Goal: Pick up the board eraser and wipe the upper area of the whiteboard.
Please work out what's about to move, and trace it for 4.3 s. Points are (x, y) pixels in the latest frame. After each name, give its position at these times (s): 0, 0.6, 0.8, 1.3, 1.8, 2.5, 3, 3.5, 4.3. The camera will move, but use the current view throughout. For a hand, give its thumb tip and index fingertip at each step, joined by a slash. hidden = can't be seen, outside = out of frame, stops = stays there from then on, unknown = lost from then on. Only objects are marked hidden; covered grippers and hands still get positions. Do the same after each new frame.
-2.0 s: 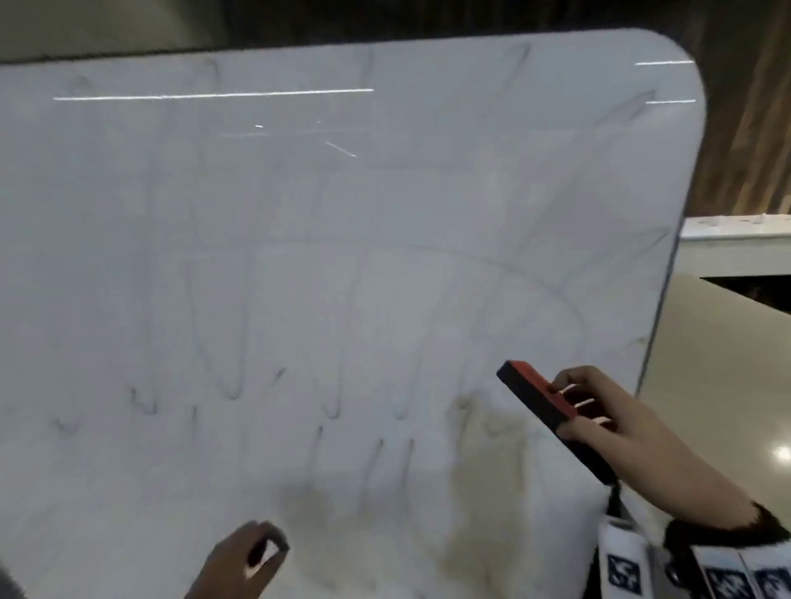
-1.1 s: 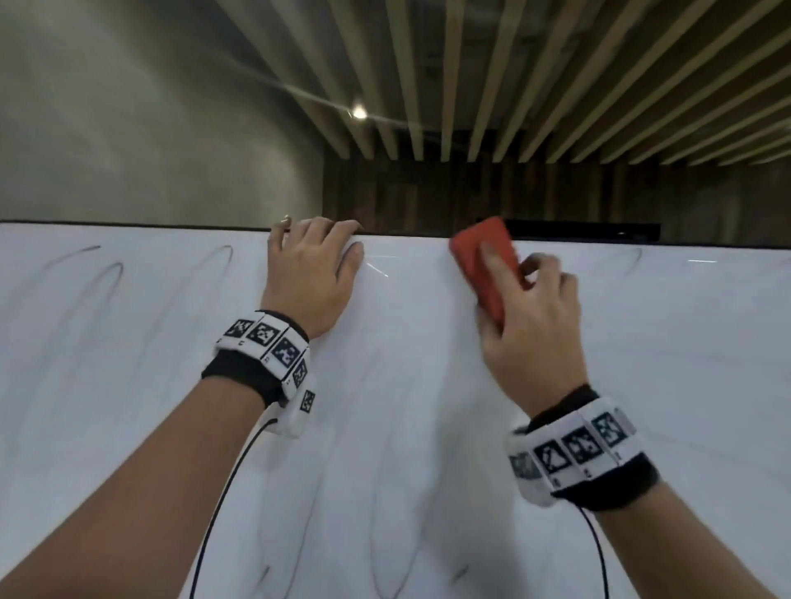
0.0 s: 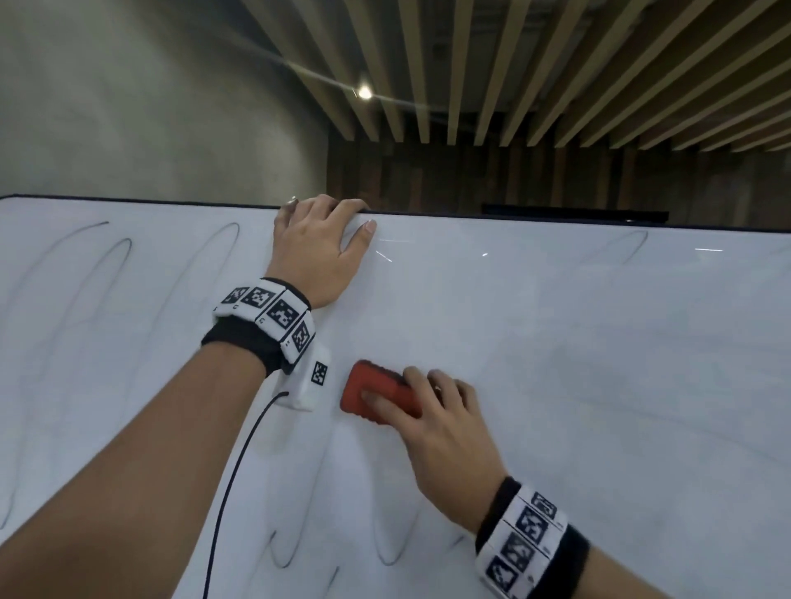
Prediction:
red board eraser: (386, 396) (445, 333) (698, 233) (637, 239) (606, 273) outside outside outside (714, 289)
left hand: (364, 221)/(360, 208) (376, 206)/(369, 207) (464, 230)/(458, 207) (455, 243)/(458, 210) (456, 245)/(457, 212) (494, 225)/(478, 213) (565, 254)/(550, 217) (563, 254)/(550, 214) (572, 254)/(549, 215)
right hand: (417, 430)/(377, 391) (464, 363)/(443, 319) (669, 258)/(710, 200) (617, 270)/(640, 213) (593, 305)/(606, 250) outside outside outside (713, 324)/(721, 267)

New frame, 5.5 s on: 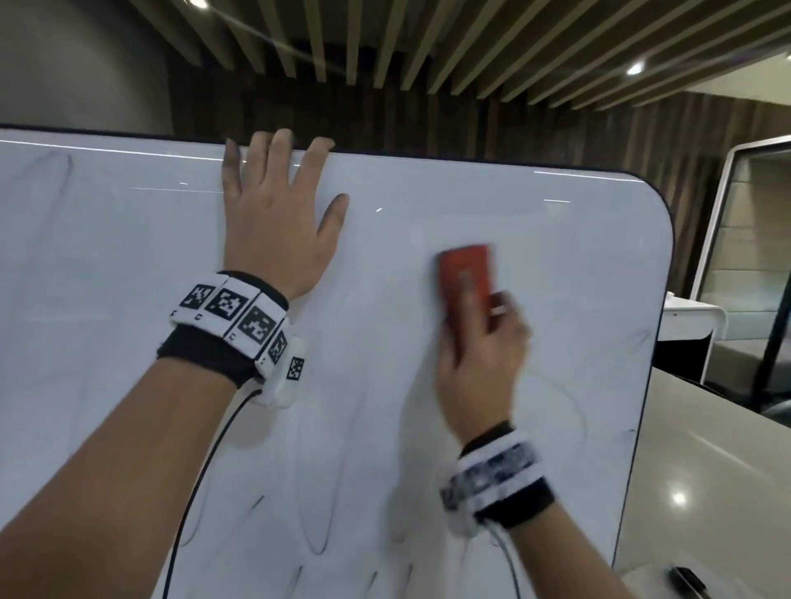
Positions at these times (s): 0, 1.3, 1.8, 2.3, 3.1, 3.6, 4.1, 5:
red board eraser: (467, 296) (573, 333) (610, 334) (649, 407) (562, 327) (564, 363) (595, 432) (571, 484)
left hand: (336, 191)/(317, 144) (421, 295)/(412, 237) (419, 295)/(410, 239) (433, 292)/(415, 242) (434, 302)/(420, 252) (429, 317)/(419, 266) (432, 321)/(418, 271) (440, 330)/(418, 279)
right hand: (451, 329)/(470, 282) (552, 355)/(573, 316) (578, 345)/(616, 314) (627, 408)/(668, 397) (535, 350)/(566, 311) (534, 381)/(567, 346) (568, 432)/(604, 418) (540, 492)/(569, 464)

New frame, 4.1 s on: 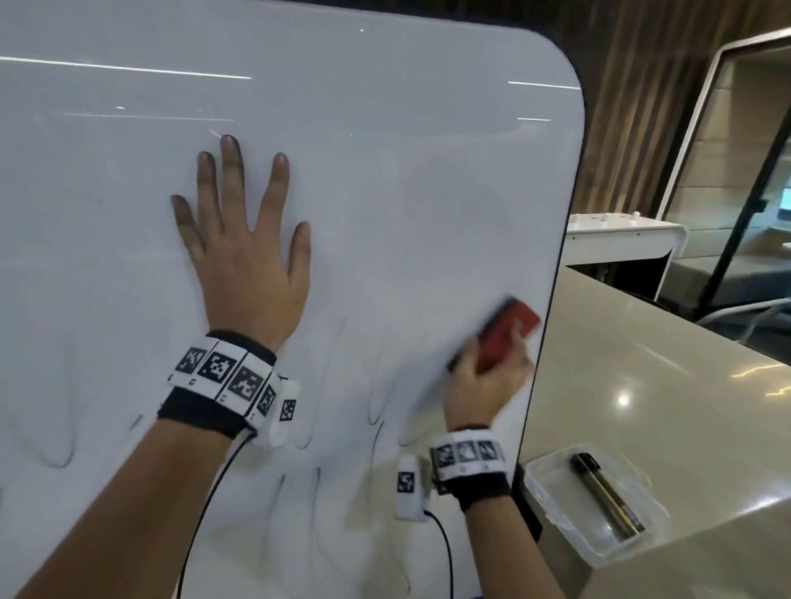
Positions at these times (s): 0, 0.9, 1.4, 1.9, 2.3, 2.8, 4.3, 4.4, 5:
red board eraser: (498, 337) (471, 387) (416, 403) (430, 334) (447, 261) (325, 347) (213, 397) (216, 478) (169, 499)
left hand: (299, 221)/(273, 158) (309, 231)/(275, 169) (308, 241)/(274, 181) (307, 251)/(273, 190) (290, 275)/(275, 213) (120, 282)/(68, 228) (70, 326)/(60, 270) (34, 333)/(16, 270) outside
right hand: (472, 339)/(509, 324) (441, 396)/(472, 369) (389, 421)/(410, 387) (402, 355)/(423, 321) (422, 281)/(447, 243) (330, 371)/(314, 344) (217, 425)/(198, 394) (236, 499)/(193, 484) (196, 521)/(145, 511)

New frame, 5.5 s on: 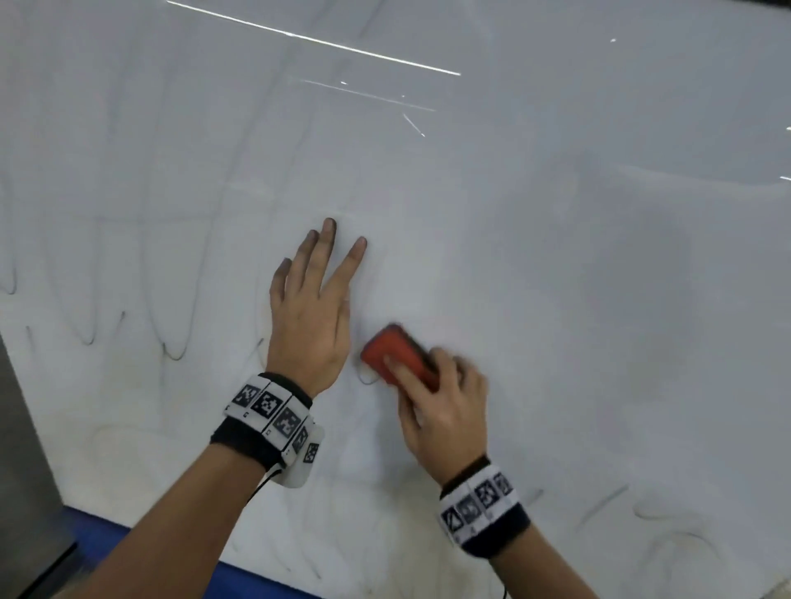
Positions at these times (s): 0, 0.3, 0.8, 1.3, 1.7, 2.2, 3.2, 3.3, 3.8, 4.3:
red board eraser: (403, 362) (423, 300) (368, 470) (428, 425) (512, 403) (457, 471) (473, 510) (477, 508) (634, 489) (654, 495)
left hand: (339, 289)/(355, 239) (320, 293)/(345, 237) (312, 305)/(336, 237) (360, 339)/(408, 279) (393, 328)/(408, 280) (480, 367)/(502, 312) (540, 381)/(506, 331) (541, 381)/(506, 331) (546, 387)/(509, 340) (555, 410)/(516, 356)
right hand: (411, 388)/(396, 359) (428, 330)/(416, 294) (388, 501)/(362, 475) (435, 450)/(426, 423) (511, 426)/(511, 398) (486, 499)/(456, 470) (482, 534)/(461, 510) (493, 536)/(468, 511) (613, 505)/(641, 485) (623, 504)/(658, 485)

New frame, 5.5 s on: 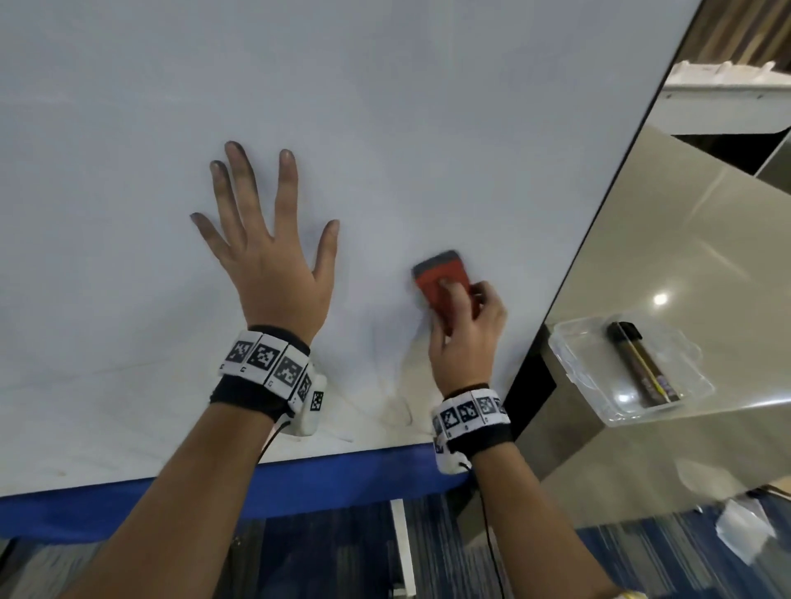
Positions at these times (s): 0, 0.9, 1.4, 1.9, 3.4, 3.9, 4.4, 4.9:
red board eraser: (446, 290) (482, 330) (508, 370) (483, 381) (414, 426) (425, 426) (417, 376) (376, 383)
left hand: (330, 217)/(279, 160) (332, 236)/(289, 182) (335, 258)/(296, 207) (334, 272)/(299, 228) (338, 320)/(310, 280) (325, 334)/(314, 294) (245, 317)/(215, 280) (229, 312)/(179, 275)
right hand: (438, 310)/(448, 282) (458, 341)/(488, 317) (489, 372)/(526, 364) (464, 382)/(496, 371) (417, 412)/(425, 423) (425, 416)/(438, 425) (395, 375)/(434, 365) (354, 387)/(383, 368)

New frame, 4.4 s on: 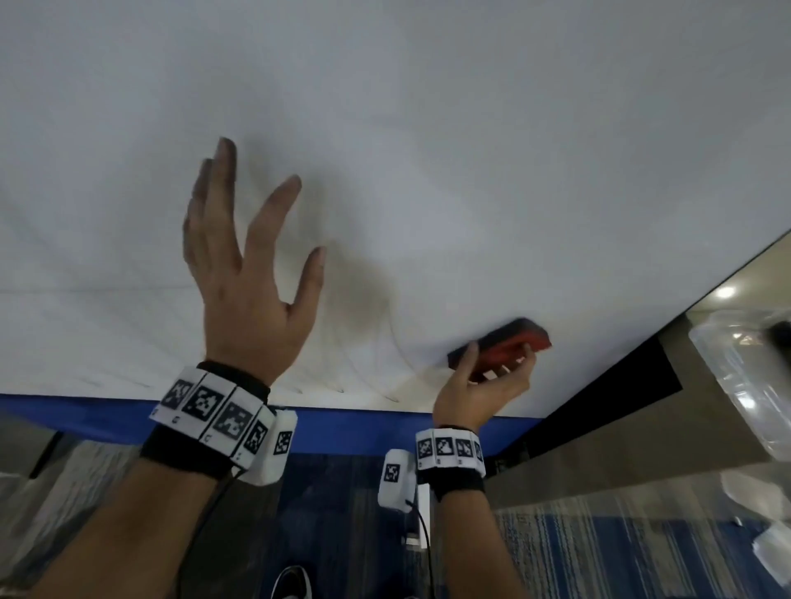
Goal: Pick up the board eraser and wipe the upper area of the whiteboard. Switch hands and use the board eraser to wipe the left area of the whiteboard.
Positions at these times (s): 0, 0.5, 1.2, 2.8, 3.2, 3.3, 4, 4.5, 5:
red board eraser: (501, 347) (447, 347) (389, 395) (308, 343) (307, 394) (288, 375) (283, 399) (23, 82) hidden
left hand: (315, 244)/(285, 186) (293, 235)/(235, 174) (296, 244)/(249, 193) (221, 270)/(171, 227) (218, 282)/(178, 238) (215, 282)/(181, 239) (135, 251)/(100, 189) outside unknown
right hand: (472, 342)/(524, 337) (419, 348)/(459, 332) (373, 393)/(412, 391) (292, 350)/(325, 343) (295, 392)/(326, 394) (279, 369)/(313, 373) (272, 393)/(301, 398) (54, 137)/(12, 69) unknown

